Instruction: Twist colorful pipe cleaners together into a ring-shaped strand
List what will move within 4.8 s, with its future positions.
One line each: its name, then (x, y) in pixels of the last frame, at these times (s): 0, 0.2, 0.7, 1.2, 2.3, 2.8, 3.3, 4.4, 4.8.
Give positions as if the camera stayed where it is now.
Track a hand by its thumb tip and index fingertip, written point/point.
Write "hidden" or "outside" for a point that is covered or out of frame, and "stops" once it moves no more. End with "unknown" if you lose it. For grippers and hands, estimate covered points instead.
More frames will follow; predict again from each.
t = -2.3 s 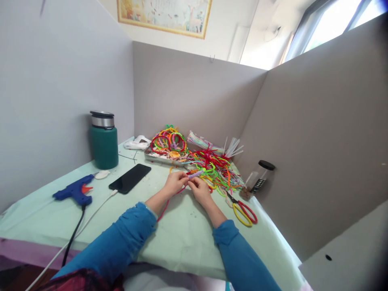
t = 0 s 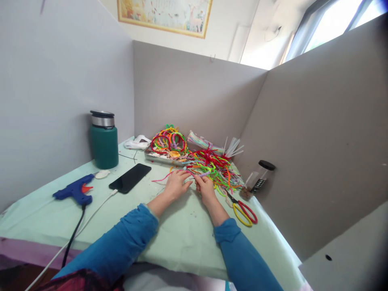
left hand: (192, 182)/(193, 176) (191, 181)/(191, 176) (182, 170)/(182, 174) (188, 172)/(187, 174) (190, 180)/(189, 182) (190, 181)/(189, 183) (190, 180)/(189, 182) (191, 179)/(188, 176) (192, 179)/(189, 177)

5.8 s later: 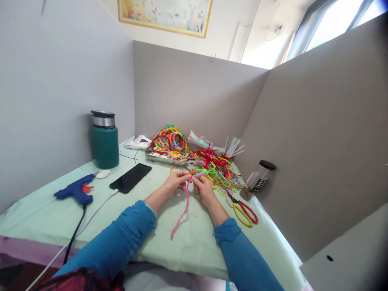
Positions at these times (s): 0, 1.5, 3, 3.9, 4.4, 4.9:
left hand: (192, 176)/(190, 178) (193, 180)/(188, 186) (191, 176)/(191, 176) (192, 180)/(192, 177) (188, 182)/(189, 179) (192, 180)/(192, 176)

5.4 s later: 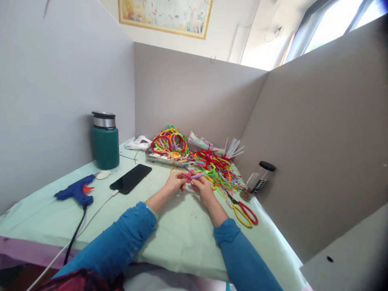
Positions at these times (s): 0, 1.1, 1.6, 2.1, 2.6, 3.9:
right hand: (193, 179)/(191, 174) (196, 177)/(193, 175) (195, 176)/(192, 176) (192, 178)/(190, 185) (194, 177)/(191, 183) (188, 187)/(184, 180)

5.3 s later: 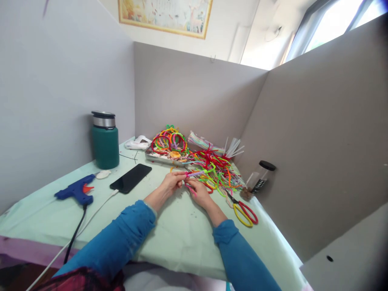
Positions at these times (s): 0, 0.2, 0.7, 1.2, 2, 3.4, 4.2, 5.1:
left hand: (187, 176)/(187, 174) (188, 178)/(189, 176) (189, 179)/(187, 178) (189, 177)/(185, 176) (193, 181)/(189, 179) (191, 180)/(188, 180) (191, 175)/(188, 179) (193, 178)/(189, 186)
right hand: (189, 187)/(182, 182) (189, 187)/(184, 183) (192, 185)/(188, 184) (194, 179)/(192, 178) (191, 180)/(192, 184) (192, 178)/(190, 179) (194, 177)/(195, 181) (194, 177)/(197, 183)

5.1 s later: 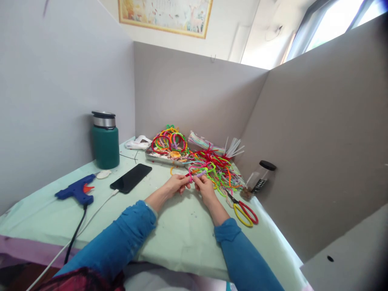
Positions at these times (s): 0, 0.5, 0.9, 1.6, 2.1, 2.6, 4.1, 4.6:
left hand: (193, 178)/(189, 186) (193, 180)/(191, 185) (194, 181)/(191, 185) (191, 179)/(189, 183) (191, 176)/(189, 181) (193, 178)/(191, 182) (188, 171)/(188, 175) (191, 174)/(189, 177)
right hand: (194, 177)/(197, 182) (195, 176)/(197, 182) (194, 177)/(196, 183) (193, 178)/(193, 182) (188, 182)/(190, 180) (189, 181)/(189, 182) (219, 175)/(213, 174) (227, 178)/(227, 179)

